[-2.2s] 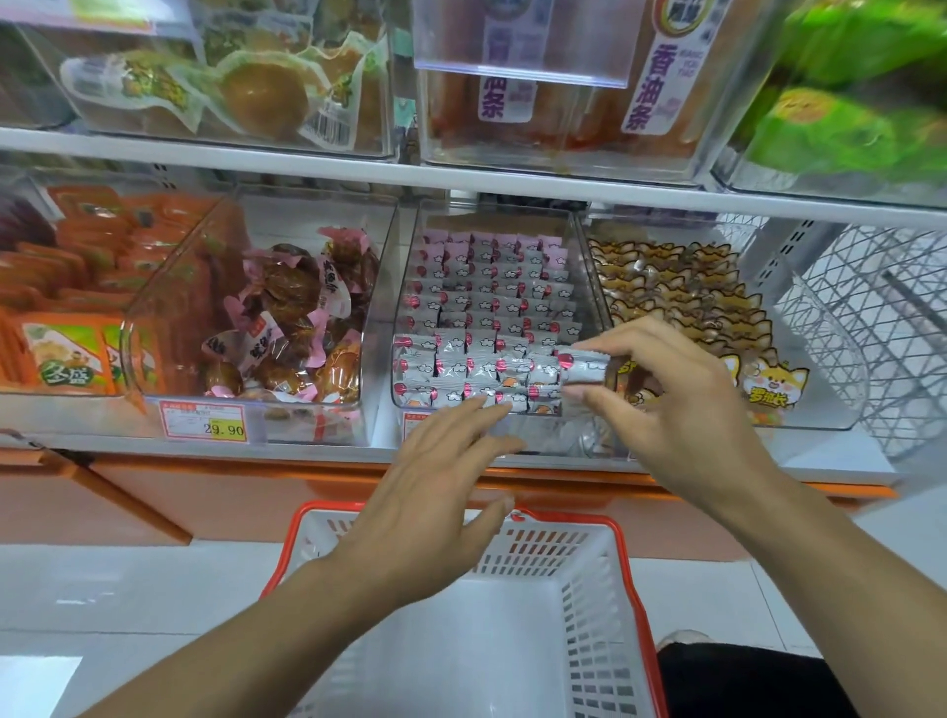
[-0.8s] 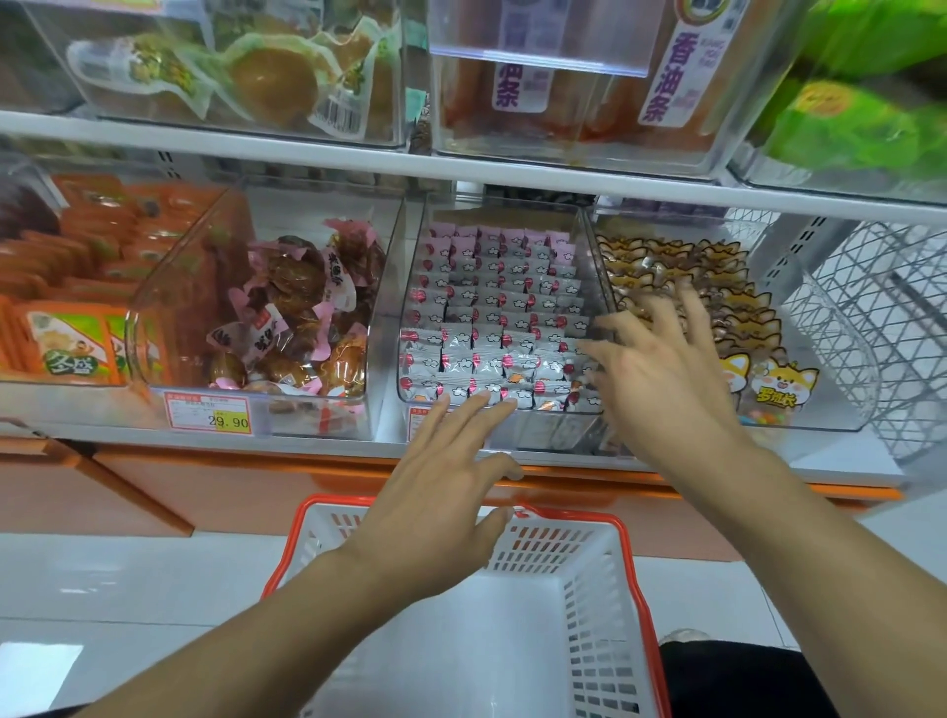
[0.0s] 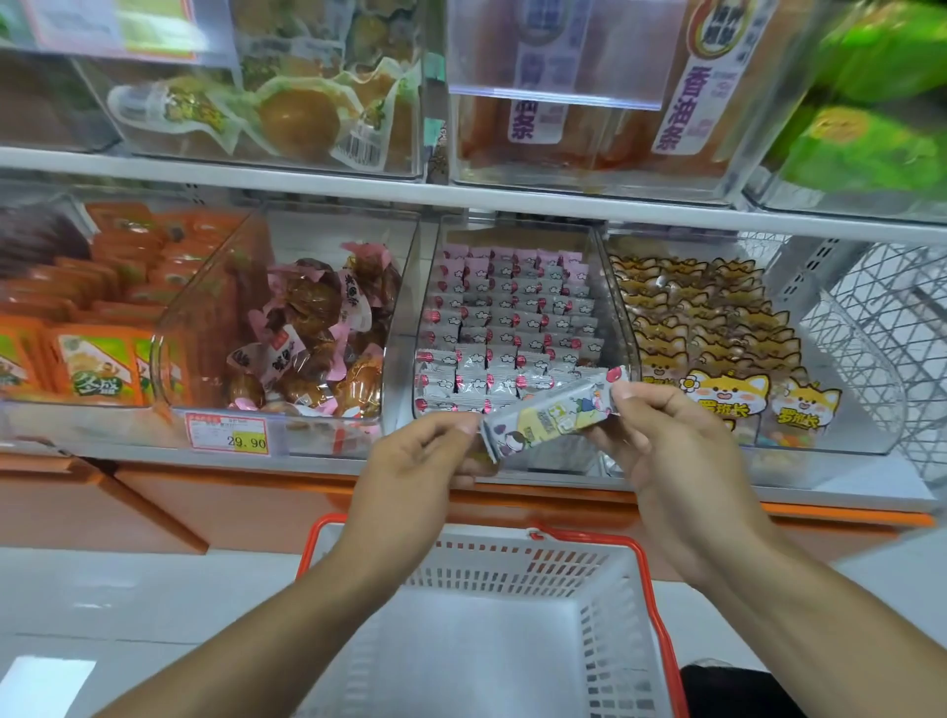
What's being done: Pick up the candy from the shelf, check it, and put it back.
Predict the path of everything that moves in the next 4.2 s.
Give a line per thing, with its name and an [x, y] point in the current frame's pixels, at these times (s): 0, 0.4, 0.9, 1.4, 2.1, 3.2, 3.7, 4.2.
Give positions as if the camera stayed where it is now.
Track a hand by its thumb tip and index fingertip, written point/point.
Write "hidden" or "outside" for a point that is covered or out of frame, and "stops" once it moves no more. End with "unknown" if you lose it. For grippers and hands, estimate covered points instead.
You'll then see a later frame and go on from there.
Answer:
silver wrapped candy bar: [550, 415] [525, 416] [519, 425] [517, 420] [515, 413] hidden hidden hidden
silver wrapped candy bar: [566, 386] [566, 386] [566, 386] [566, 386] [566, 386] [566, 386] [566, 375] [545, 401]
left hand: [468, 420]/[497, 425] [440, 423]/[456, 429] [434, 423]/[454, 434] [474, 432]/[459, 416] [446, 422]/[460, 420] [519, 505]/[531, 444] [509, 504]/[527, 461] [475, 420]/[483, 403]
right hand: [617, 390]/[608, 392] [590, 410]/[580, 406] [536, 463]/[545, 379] [562, 420]/[541, 409] [583, 406]/[582, 402] [604, 392]/[595, 394] [574, 352]/[573, 360] [603, 378]/[593, 382]

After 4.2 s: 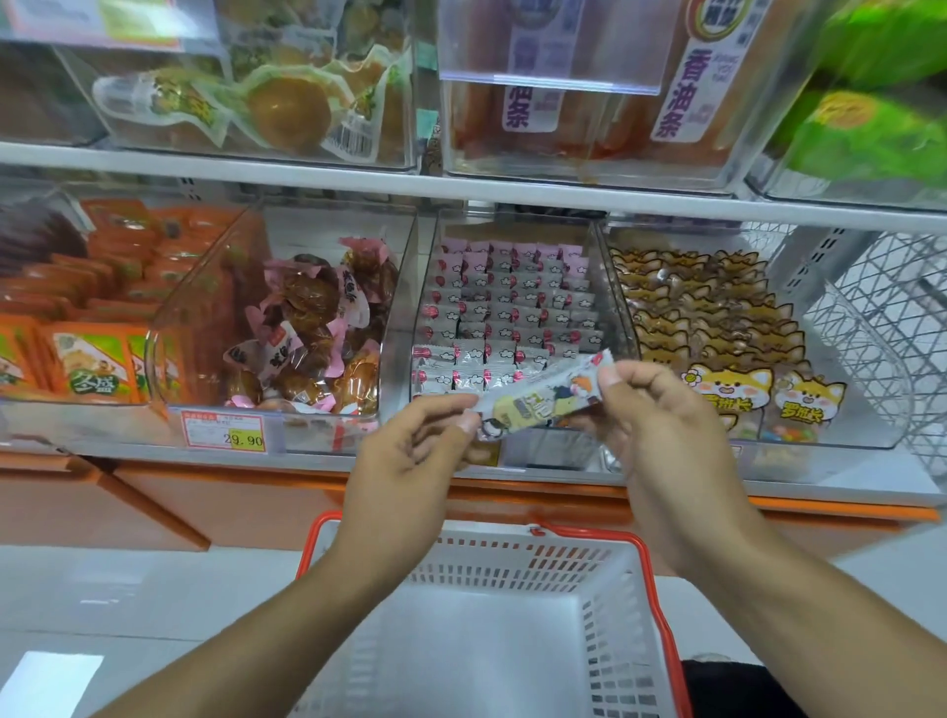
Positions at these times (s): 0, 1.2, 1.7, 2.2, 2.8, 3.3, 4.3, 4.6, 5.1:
silver wrapped candy bar: [543, 397] [513, 417] [521, 403] [513, 406] [505, 442] [596, 340] hidden hidden hidden
left hand: [472, 416]/[481, 398] [428, 402]/[444, 411] [452, 403]/[457, 413] [433, 407]/[448, 413] [434, 422]/[463, 437] [503, 469]/[515, 427] [514, 512]/[522, 467] [509, 510]/[517, 467] [452, 400]/[466, 390]
right hand: [602, 373]/[592, 377] [535, 432]/[544, 383] [576, 386]/[539, 404] [581, 391]/[562, 401] [530, 479]/[537, 415] [591, 347]/[614, 308] [556, 374]/[556, 364] [529, 367]/[537, 374] [578, 341]/[572, 351]

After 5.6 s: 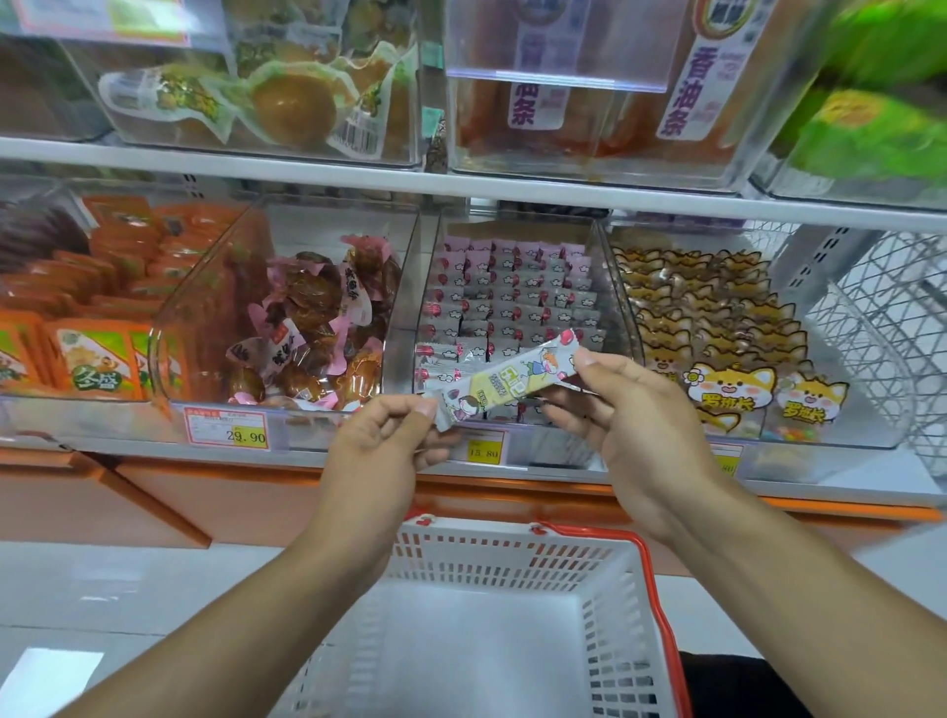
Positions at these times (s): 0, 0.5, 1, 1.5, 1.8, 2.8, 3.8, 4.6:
silver wrapped candy bar: [507, 380] [500, 389] [491, 382] [500, 379] [500, 387] [547, 349] [532, 381] hidden
silver wrapped candy bar: [501, 376] [501, 376] [501, 376] [501, 376] [501, 376] [501, 376] [514, 338] [500, 384]
left hand: [423, 401]/[437, 407] [422, 405]/[431, 410] [453, 399]/[449, 384] [414, 383]/[435, 394] [421, 392]/[441, 420] [495, 483]/[519, 405] [498, 483]/[513, 434] [412, 387]/[431, 397]
right hand: [575, 357]/[567, 359] [534, 380]/[551, 356] [553, 363]/[546, 340] [565, 355]/[540, 377] [562, 363]/[554, 368] [526, 359]/[548, 329] [547, 305]/[547, 308] [577, 380]/[569, 377]

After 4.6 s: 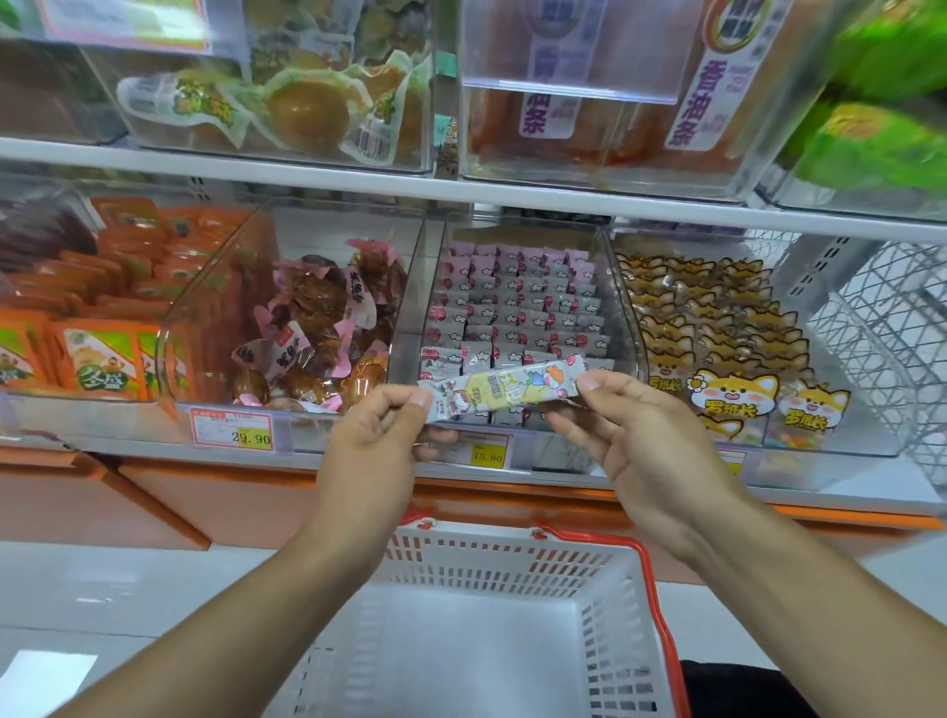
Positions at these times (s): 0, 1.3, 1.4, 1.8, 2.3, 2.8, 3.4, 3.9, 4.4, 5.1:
silver wrapped candy bar: [506, 388] [519, 392] [513, 394] [512, 435] [551, 339] [511, 380] hidden hidden hidden hidden
silver wrapped candy bar: [474, 378] [474, 378] [474, 378] [474, 378] [474, 378] [474, 378] [473, 366] [495, 364] [492, 380] [508, 393]
left hand: [419, 391]/[437, 401] [456, 408]/[458, 406] [450, 411]/[453, 409] [464, 457]/[479, 450] [506, 469]/[507, 407] [494, 492]/[504, 399] [499, 496]/[500, 401] [434, 390]/[412, 373] [408, 396]/[429, 410] [451, 411]/[447, 401]
right hand: [582, 385]/[574, 382] [589, 370]/[563, 373] [594, 362]/[562, 355] [537, 459]/[528, 395] [556, 332]/[582, 299] [514, 382]/[508, 353] [482, 353]/[480, 359] [564, 352]/[556, 351] [566, 360]/[553, 361] [563, 364]/[537, 374]

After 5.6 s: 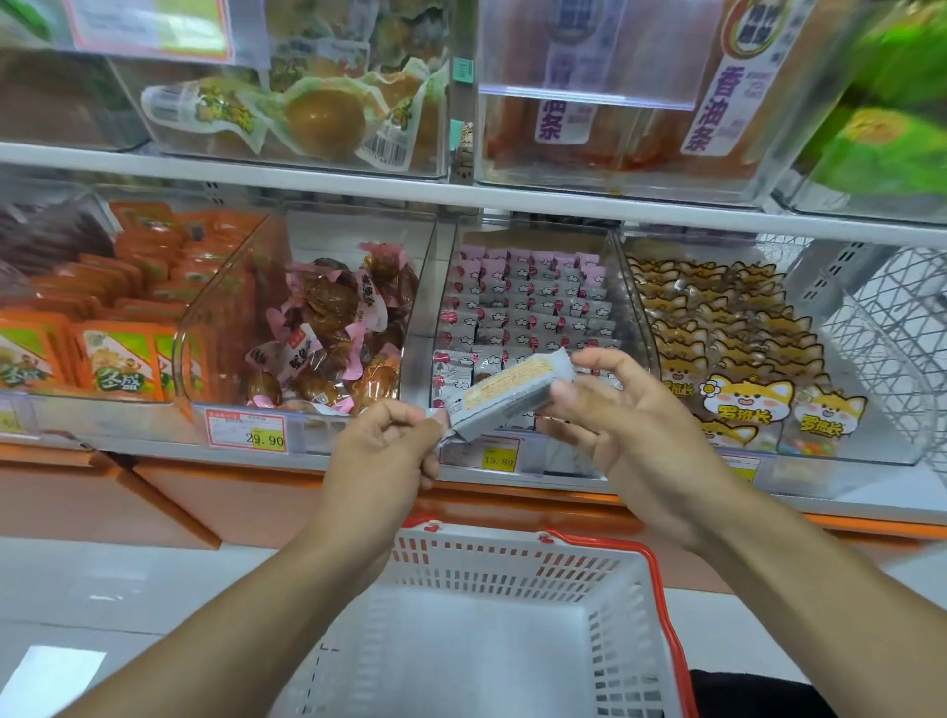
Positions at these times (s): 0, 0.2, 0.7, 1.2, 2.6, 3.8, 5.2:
silver wrapped candy bar: [507, 395] [503, 419] [512, 349] [483, 374] hidden hidden hidden
silver wrapped candy bar: [451, 378] [451, 378] [451, 378] [451, 378] [509, 386] [509, 382] [478, 360]
left hand: [440, 418]/[435, 427] [437, 432]/[443, 433] [496, 476]/[460, 373] [481, 478]/[466, 394] [436, 387]/[448, 402] [442, 382]/[452, 380] [470, 458]/[453, 387]
right hand: [554, 388]/[559, 365] [533, 441]/[529, 364] [514, 343]/[550, 317] [482, 368]/[478, 348] [570, 369]/[578, 384] [563, 371]/[544, 363] [483, 362]/[501, 329]

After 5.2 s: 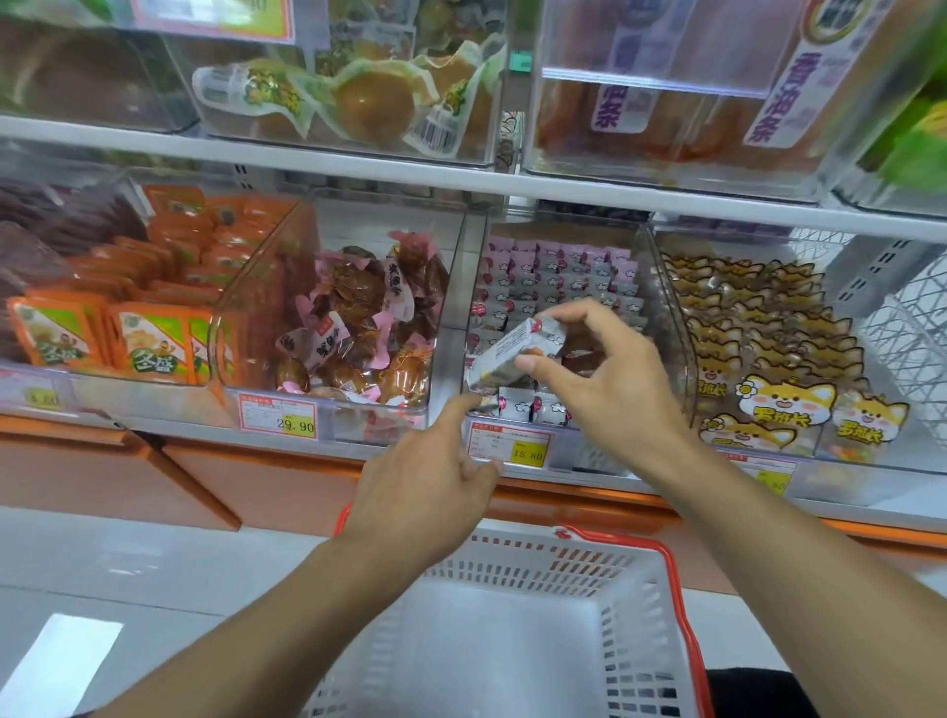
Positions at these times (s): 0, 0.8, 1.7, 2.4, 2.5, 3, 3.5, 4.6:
silver wrapped candy bar: [515, 352] [482, 369] hidden hidden hidden hidden hidden hidden
silver wrapped candy bar: hidden [486, 350] [564, 362] [526, 381] [529, 392] [512, 377] [522, 370] [538, 311]
left hand: [501, 451]/[485, 379] [502, 444]/[474, 352] [497, 381]/[490, 373] [458, 382]/[461, 381] [463, 381]/[462, 382] [463, 396]/[454, 338] [448, 353]/[480, 373] [509, 418]/[480, 345]
right hand: [519, 354]/[538, 322] [496, 343]/[494, 322] [634, 343]/[625, 347] [560, 398]/[574, 333] [547, 415]/[555, 352] [564, 372]/[543, 371] [565, 367]/[544, 359] [547, 309]/[555, 310]

